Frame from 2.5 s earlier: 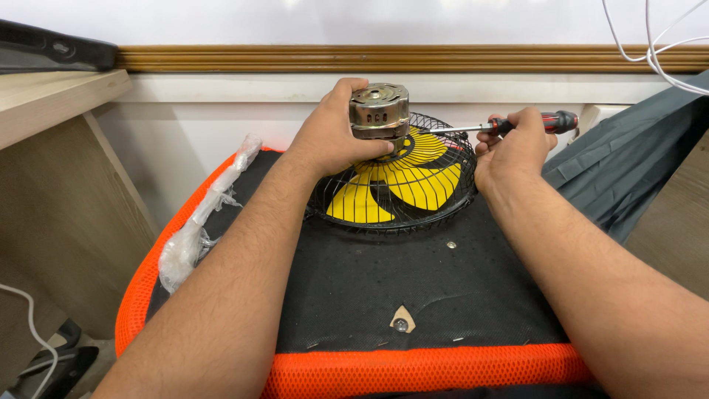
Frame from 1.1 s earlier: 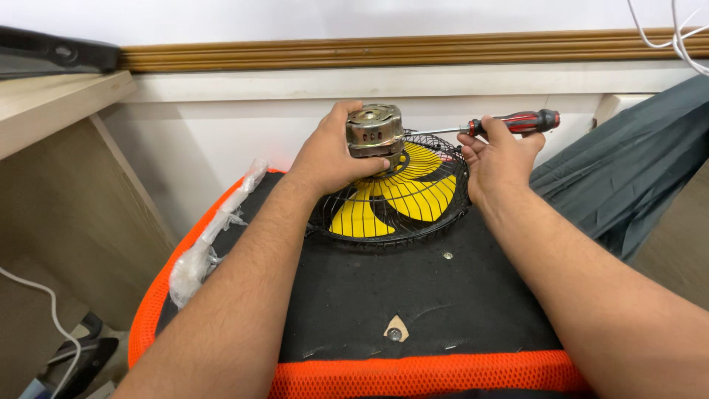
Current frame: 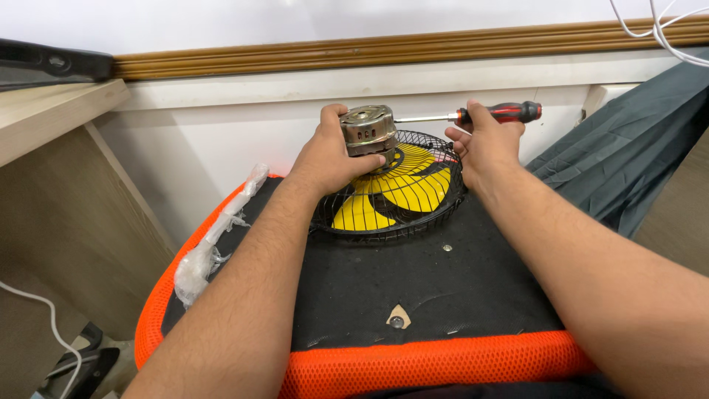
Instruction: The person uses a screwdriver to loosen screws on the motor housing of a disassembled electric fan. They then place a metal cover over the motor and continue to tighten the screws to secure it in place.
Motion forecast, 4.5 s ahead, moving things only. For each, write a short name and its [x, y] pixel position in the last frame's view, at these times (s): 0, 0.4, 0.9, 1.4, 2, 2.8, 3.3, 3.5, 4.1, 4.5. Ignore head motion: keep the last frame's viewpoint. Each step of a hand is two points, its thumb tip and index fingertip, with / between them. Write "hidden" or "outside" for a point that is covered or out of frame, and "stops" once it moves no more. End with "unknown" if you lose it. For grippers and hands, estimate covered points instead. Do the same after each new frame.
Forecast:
right hand: [474, 102]/[493, 114] [484, 98]/[485, 98] [474, 101]/[478, 106] [467, 108]/[468, 105] [475, 96]/[474, 102] [473, 107]/[476, 109] [477, 111]/[481, 111] [473, 101]/[478, 113] [473, 103]/[496, 119] [472, 104]/[500, 119]

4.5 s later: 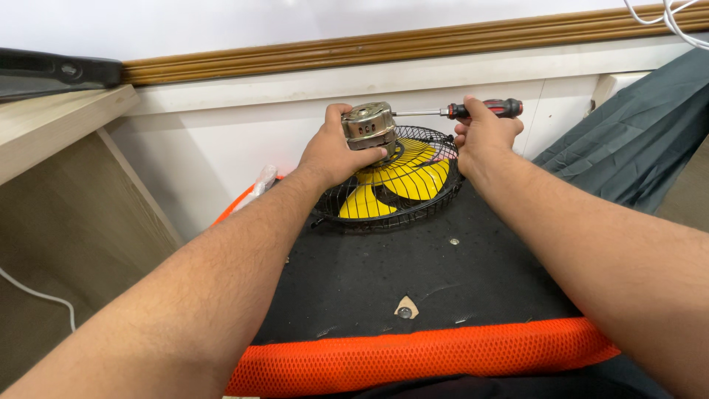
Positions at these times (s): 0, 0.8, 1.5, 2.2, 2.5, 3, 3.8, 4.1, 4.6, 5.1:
red and black screwdriver: [465, 111] [464, 114] [465, 115] [463, 116] [462, 114] [461, 113] [457, 113] [453, 114] [451, 114] [447, 113]
right hand: [468, 99]/[496, 112] [488, 103]/[501, 115] [489, 112]/[499, 114] [487, 110]/[496, 115] [481, 101]/[502, 112] [475, 99]/[502, 112] [481, 102]/[496, 110] [476, 106]/[494, 109] [479, 106]/[492, 108] [474, 99]/[488, 106]

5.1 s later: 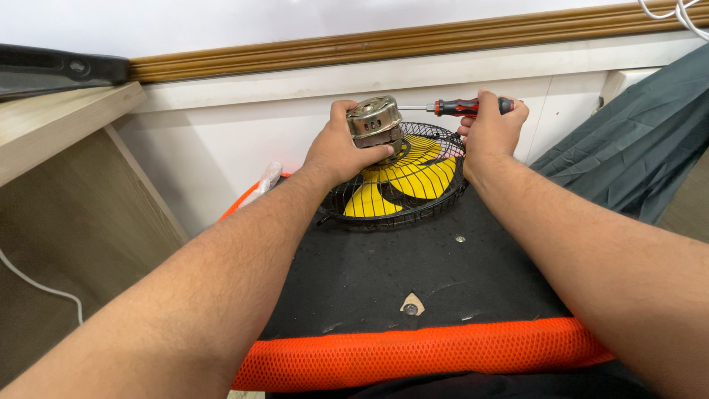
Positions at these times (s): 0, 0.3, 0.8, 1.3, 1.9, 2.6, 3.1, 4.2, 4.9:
red and black screwdriver: [455, 107] [455, 108] [456, 106] [454, 106] [454, 107] [454, 108] [459, 106] [478, 98] [471, 108]
left hand: [388, 153]/[352, 106] [388, 153]/[352, 106] [389, 152]/[352, 104] [389, 152]/[353, 106] [389, 152]/[352, 106] [388, 152]/[352, 107] [387, 150]/[348, 107] [396, 148]/[354, 113] [403, 147]/[354, 111]
right hand: [483, 93]/[498, 100] [481, 103]/[498, 99] [489, 99]/[496, 98] [480, 93]/[495, 100] [482, 103]/[497, 97] [478, 96]/[494, 101] [503, 85]/[500, 102] [529, 76]/[520, 84] [523, 73]/[518, 83]

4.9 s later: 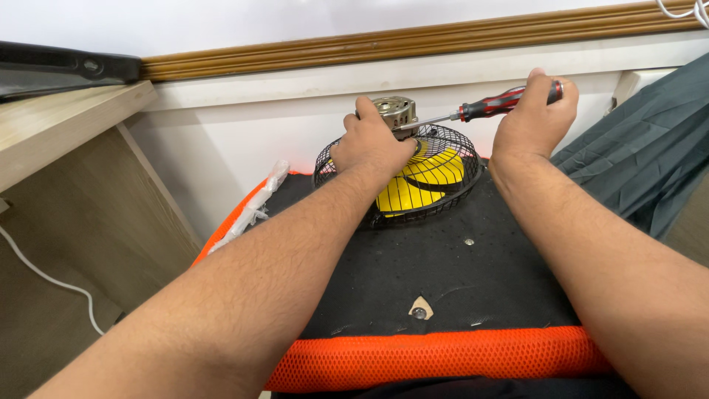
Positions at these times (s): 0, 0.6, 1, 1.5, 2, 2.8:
red and black screwdriver: [485, 107] [504, 110] [502, 112] [495, 109] [483, 101] [481, 113]
left hand: [415, 145]/[366, 109] [401, 151]/[368, 92] [405, 153]/[373, 97] [409, 150]/[369, 104] [397, 156]/[371, 100] [398, 157]/[370, 100]
right hand: [540, 72]/[535, 83] [564, 80]/[556, 88] [560, 76]/[552, 90] [536, 74]/[548, 83] [499, 75]/[540, 61] [496, 83]/[536, 62]

